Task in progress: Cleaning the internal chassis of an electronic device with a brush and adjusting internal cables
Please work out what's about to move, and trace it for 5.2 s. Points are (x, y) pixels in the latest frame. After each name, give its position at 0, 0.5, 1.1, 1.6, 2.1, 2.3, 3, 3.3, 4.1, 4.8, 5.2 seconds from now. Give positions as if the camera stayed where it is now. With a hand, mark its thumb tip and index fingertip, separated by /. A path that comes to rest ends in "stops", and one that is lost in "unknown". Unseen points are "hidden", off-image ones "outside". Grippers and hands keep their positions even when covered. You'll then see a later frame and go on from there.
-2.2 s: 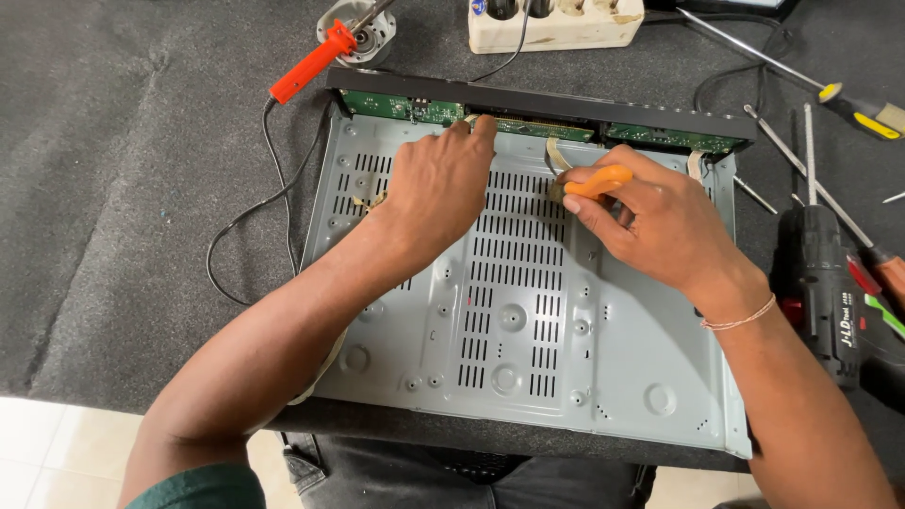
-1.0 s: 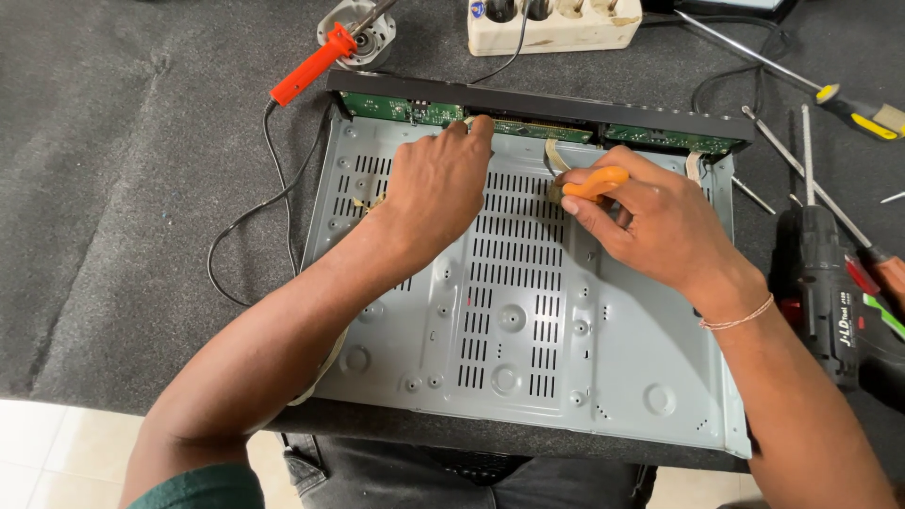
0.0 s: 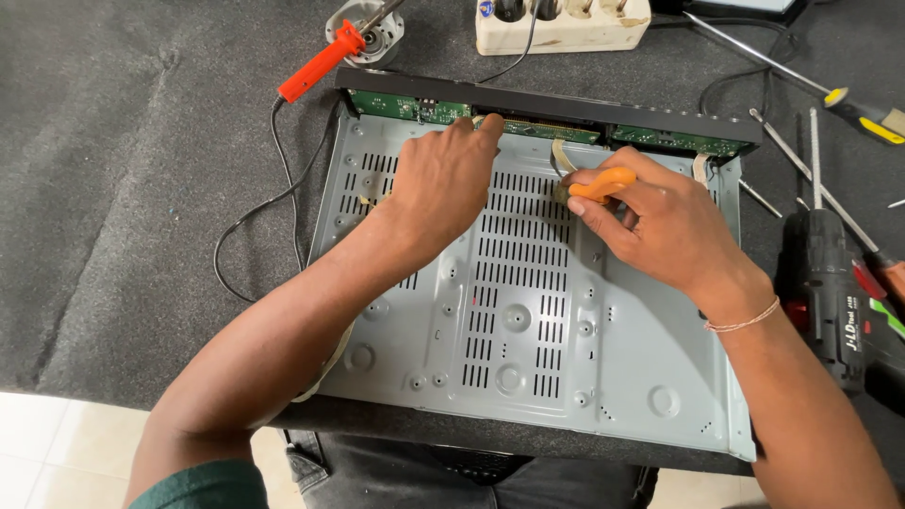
flat grey metal blade: hidden hidden hidden hidden hidden hidden (483, 149) (483, 172) (468, 188) (466, 195) (457, 223)
long cream ribbon cable: (345, 341) (342, 346) (345, 334) (349, 325) (349, 317) (348, 325) (363, 290) (376, 263) (359, 298) (367, 281) (373, 265)
left hand: (458, 160)/(483, 148) (455, 167)/(484, 146) (446, 176)/(476, 141) (461, 172)/(470, 152) (462, 176)/(470, 149) (455, 181)/(470, 146) (452, 155)/(463, 144) (461, 166)/(467, 174) (458, 184)/(469, 183) (448, 189)/(471, 191) (429, 206)/(457, 220)

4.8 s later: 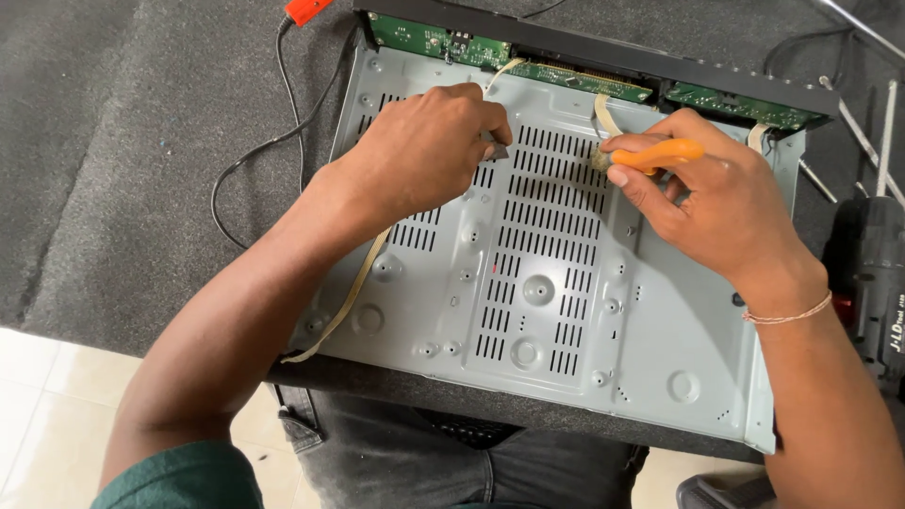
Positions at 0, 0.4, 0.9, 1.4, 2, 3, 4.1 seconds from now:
flat grey metal blade: (496, 151) (485, 184) (483, 177) (491, 174) (490, 195) (489, 181) (490, 177)
long cream ribbon cable: (380, 240) (389, 223) (386, 221) (383, 236) (381, 238) (376, 250) (371, 260)
left hand: (478, 143)/(502, 148) (456, 162)/(486, 180) (457, 161)/(477, 175) (474, 167)/(483, 177) (467, 178)/(485, 191) (449, 159)/(481, 179) (446, 155)/(481, 176)

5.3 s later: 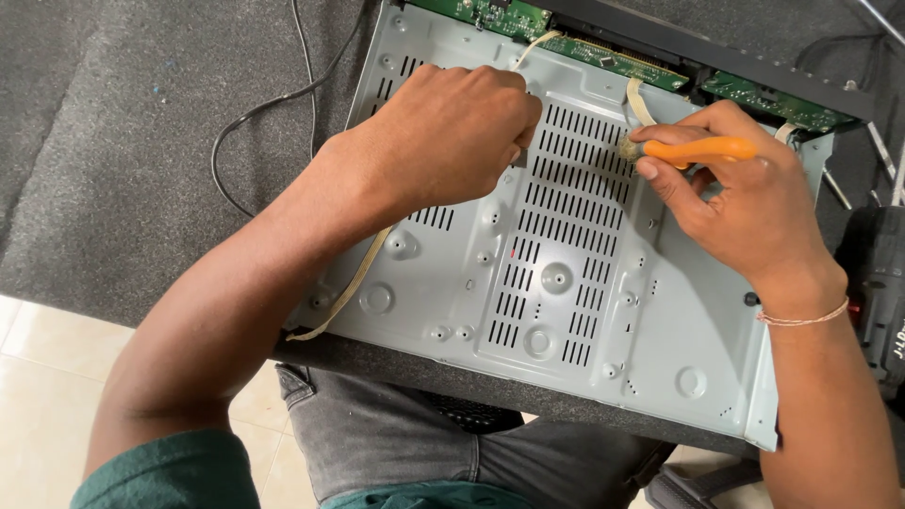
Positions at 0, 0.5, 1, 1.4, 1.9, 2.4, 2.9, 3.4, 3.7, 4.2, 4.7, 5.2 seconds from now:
flat grey metal blade: (519, 158) (518, 161) (518, 164) (518, 164) (517, 157) (518, 160) (516, 165) (518, 156) (520, 159) (520, 155) (525, 157) (523, 139)
left hand: (493, 131)/(502, 152) (490, 135)/(504, 159) (484, 135)/(502, 157) (476, 136)/(503, 159) (476, 133)/(501, 155) (476, 134)/(501, 158) (471, 132)/(503, 160) (471, 128)/(503, 152) (476, 128)/(505, 154) (479, 124)/(505, 147) (481, 130)/(509, 152) (490, 115)/(505, 128)

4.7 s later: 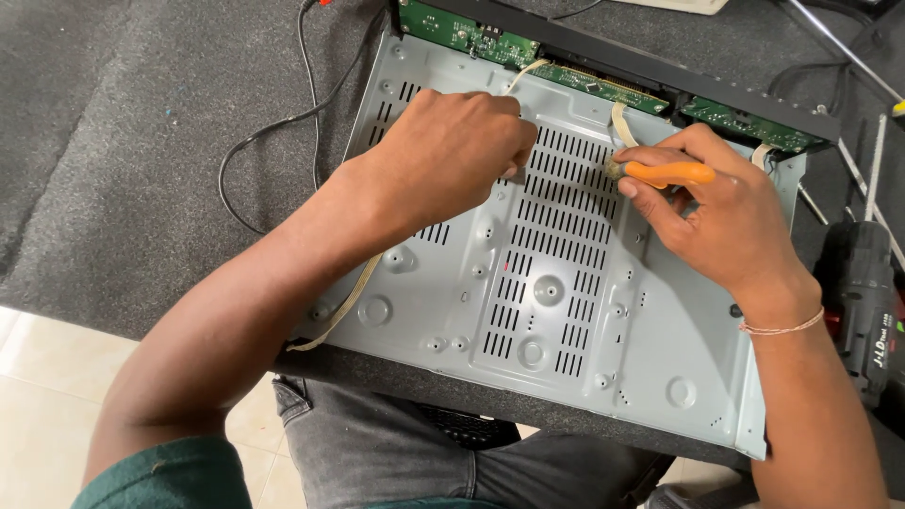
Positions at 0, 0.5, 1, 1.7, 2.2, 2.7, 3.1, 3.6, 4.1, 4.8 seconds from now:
long cream ribbon cable: (373, 263) (374, 263) (380, 252) (380, 252) (386, 243) (391, 233) (394, 231) (390, 236) (393, 233) (378, 260)
left hand: (474, 150)/(501, 171) (483, 136)/(498, 148) (480, 158)/(501, 185) (478, 149)/(500, 170) (492, 166)/(505, 180) (491, 166)/(500, 177) (489, 164)/(500, 174) (499, 150)/(503, 154) (492, 168)/(501, 177) (507, 143)/(504, 151)

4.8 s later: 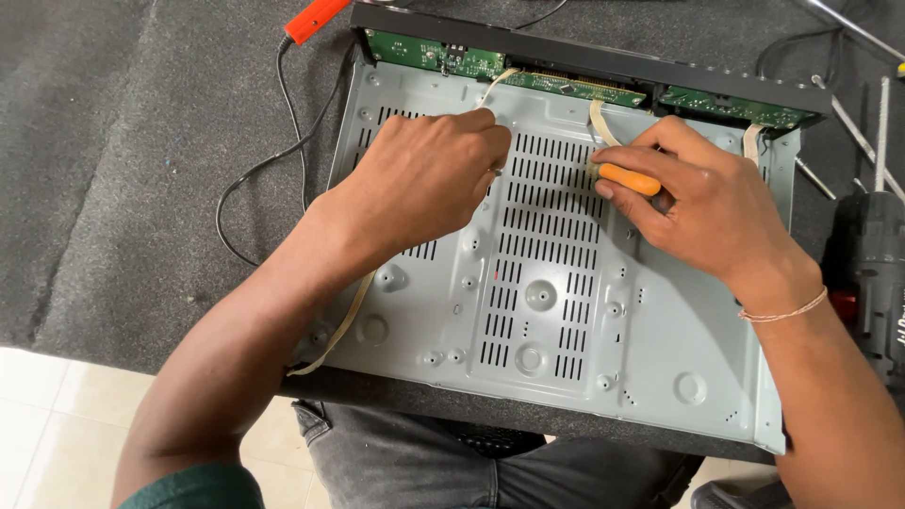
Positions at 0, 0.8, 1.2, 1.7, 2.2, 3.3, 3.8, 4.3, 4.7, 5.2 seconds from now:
orange-handled brush: (625, 177) (623, 178) (623, 179) (673, 158) (615, 149) (577, 442) (575, 428) (615, 414) (585, 405) (577, 397)
flat grey metal blade: (492, 174) (493, 183) (497, 167) hidden hidden (446, 204) stops
long cream ribbon cable: (368, 281) (379, 257) (375, 265) (393, 215) (396, 217) (408, 205) stops
left hand: (480, 155)/(479, 163) (476, 173)/(483, 179) (485, 163)/(483, 165) (487, 120)/(488, 118) (478, 112)/(482, 111) (460, 117)/(470, 120) (480, 113)/(474, 112) (479, 110)/(452, 114) (478, 113)/(452, 118) (477, 117)/(478, 116)
right hand: (603, 182)/(600, 161) (601, 183)/(598, 165) (602, 183)/(599, 164) (616, 173)/(614, 161) (557, 150)/(546, 126) (515, 452)/(472, 432) (502, 442)/(481, 397) (535, 398)/(533, 368) (535, 402)/(533, 378) (528, 380)/(527, 358)

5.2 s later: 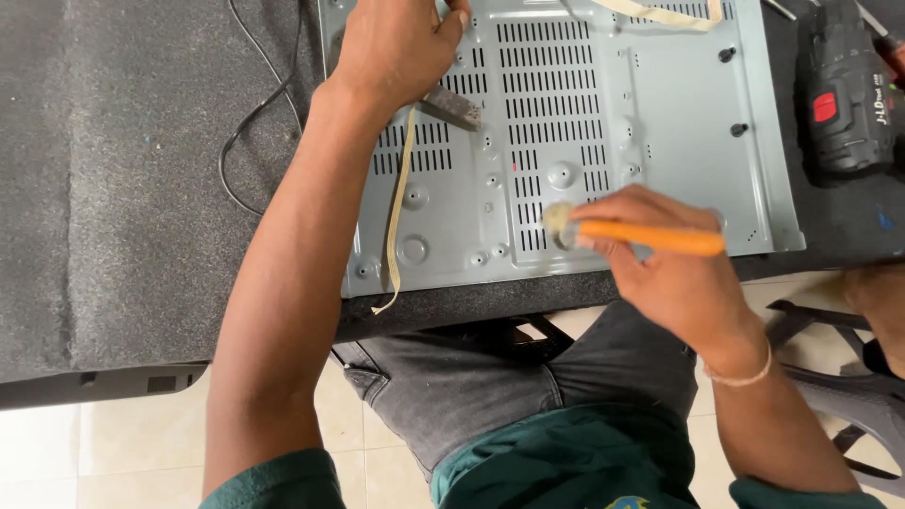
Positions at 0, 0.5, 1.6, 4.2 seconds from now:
orange-handled brush: (633, 233) (630, 238) (595, 238) (656, 265)
right hand: (581, 238)/(577, 215) (583, 263)/(568, 249) (581, 210)/(560, 214) (635, 255)/(624, 241)

